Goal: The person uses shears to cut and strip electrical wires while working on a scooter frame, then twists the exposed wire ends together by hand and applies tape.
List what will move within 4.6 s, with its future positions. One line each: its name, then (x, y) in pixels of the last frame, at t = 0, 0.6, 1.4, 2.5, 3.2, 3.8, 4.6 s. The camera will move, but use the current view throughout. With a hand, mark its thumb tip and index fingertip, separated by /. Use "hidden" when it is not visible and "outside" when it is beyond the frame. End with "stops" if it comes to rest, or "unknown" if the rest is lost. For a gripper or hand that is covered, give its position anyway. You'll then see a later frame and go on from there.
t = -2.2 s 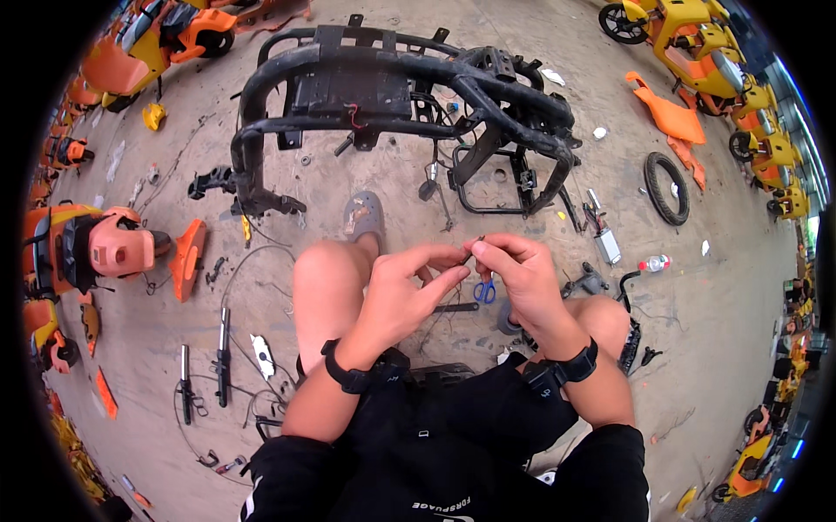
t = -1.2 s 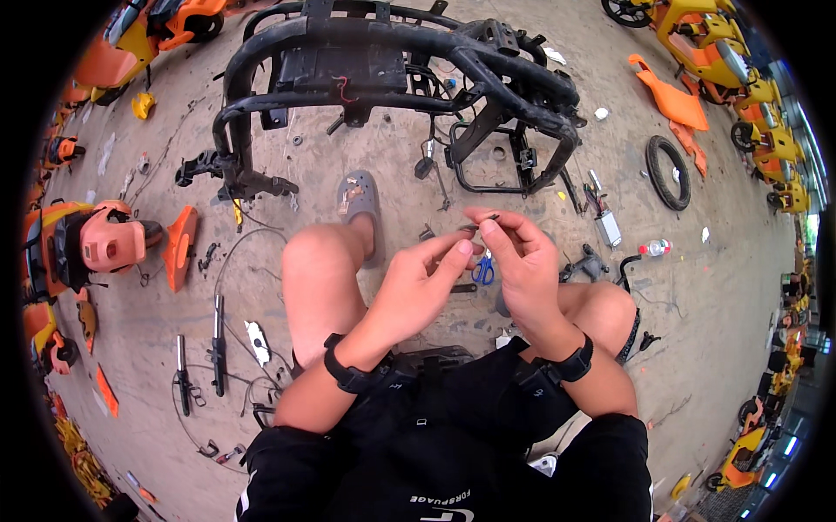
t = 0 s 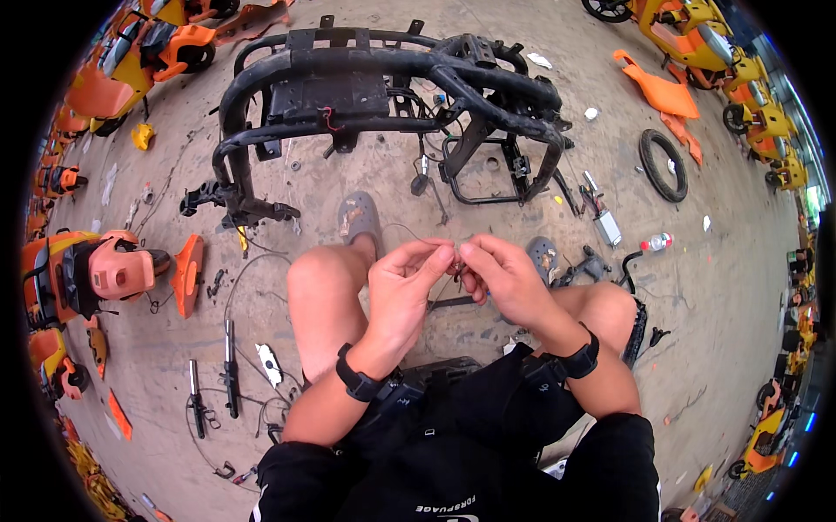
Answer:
short black sheathed wire: (457, 265) (455, 271) (450, 282) hidden (504, 287) (498, 305) (521, 266)
left hand: (442, 250)/(448, 244) (397, 220)/(411, 225) (393, 229)/(408, 234) (298, 213)/(312, 210) (431, 242)/(437, 228) (441, 255)/(474, 245) (446, 263)/(452, 244)
right hand: (465, 246)/(462, 271) (469, 257)/(466, 295) (467, 272)/(465, 312) (533, 219)/(534, 280) (546, 260)/(553, 312) (556, 315)/(553, 323) (588, 266)/(590, 296)

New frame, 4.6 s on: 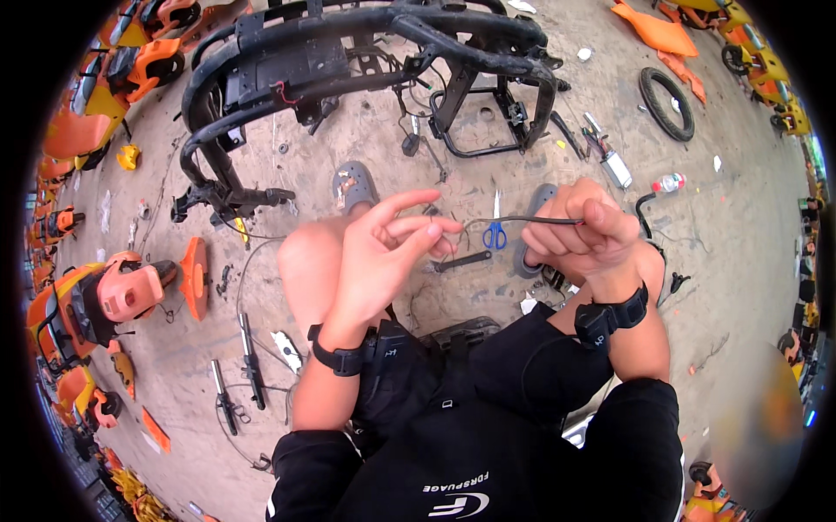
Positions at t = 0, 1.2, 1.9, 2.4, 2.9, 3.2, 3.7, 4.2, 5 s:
short black sheathed wire: (516, 219) (483, 247) (490, 278) (488, 279) (489, 299) (485, 275) (488, 261) (471, 261) (457, 264)
left hand: (434, 226)/(439, 204) (255, 76)/(246, 62) (498, 302)/(492, 247) (492, 282)/(474, 269) (483, 302)/(474, 311) (476, 288)/(470, 294) (482, 276)/(490, 273) (460, 269)/(464, 264) (449, 260)/(459, 260)
right hand: (593, 213)/(600, 247) (495, 241)/(542, 270) (539, 233)/(562, 286) (509, 262)/(518, 300) (491, 276)/(505, 311) (497, 246)/(499, 300) (504, 238)/(499, 259) (480, 273)/(490, 253) (468, 274)/(486, 267)

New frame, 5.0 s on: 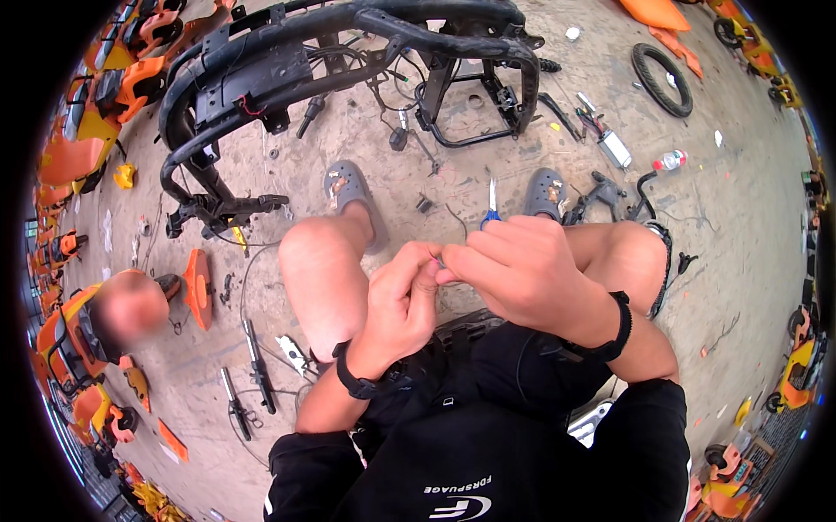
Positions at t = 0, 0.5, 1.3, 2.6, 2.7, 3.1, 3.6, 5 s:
blue-handled scissors: (492, 209) (492, 209) (491, 214) (577, 89) (568, 103) (474, 149) (498, 169) (480, 173)
short black sheathed wire: (439, 262) (452, 221) (369, 195) (444, 93) (449, 96) (454, 125) (488, 135) (465, 136)
left hand: (432, 258)/(443, 257) (421, 234)/(433, 234) (370, 207)/(384, 202) (435, 122)/(460, 135) (436, 123)/(461, 137) (446, 146)/(457, 161) (477, 161)/(483, 154) (457, 156)/(461, 165)
right hand: (451, 273)/(469, 264) (490, 167)/(479, 173) (489, 227)/(491, 229) (618, 160)/(541, 154) (610, 197)/(507, 157) (482, 250)/(478, 177) (478, 235)/(491, 198) (463, 249)/(489, 231)

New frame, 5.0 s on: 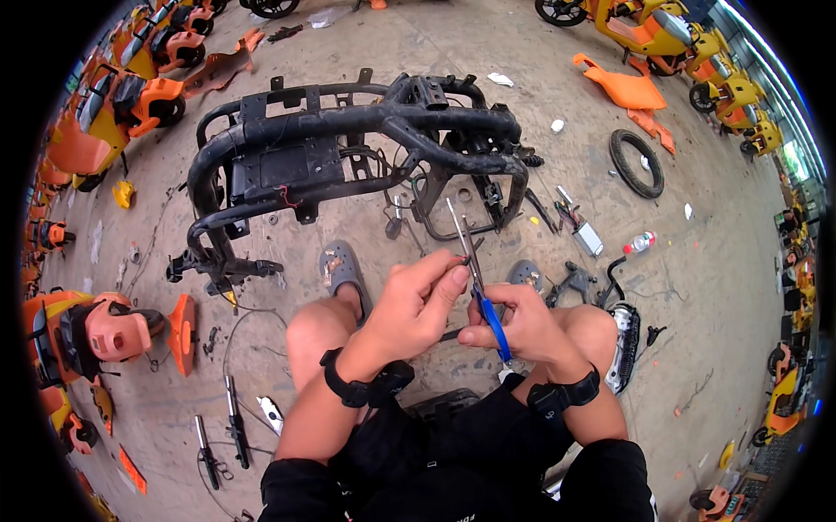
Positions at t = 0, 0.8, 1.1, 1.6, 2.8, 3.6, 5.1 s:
left hand: (462, 273)/(463, 278) (463, 277)/(457, 282) (457, 269)/(454, 273) (453, 268)/(450, 273) (449, 272)/(451, 267) stops
right hand: (459, 343)/(478, 328) (468, 341)/(478, 326) (470, 335)/(476, 323) (467, 333)/(470, 320) (472, 345)/(477, 309) (475, 336)/(494, 306) (477, 317)/(509, 285)

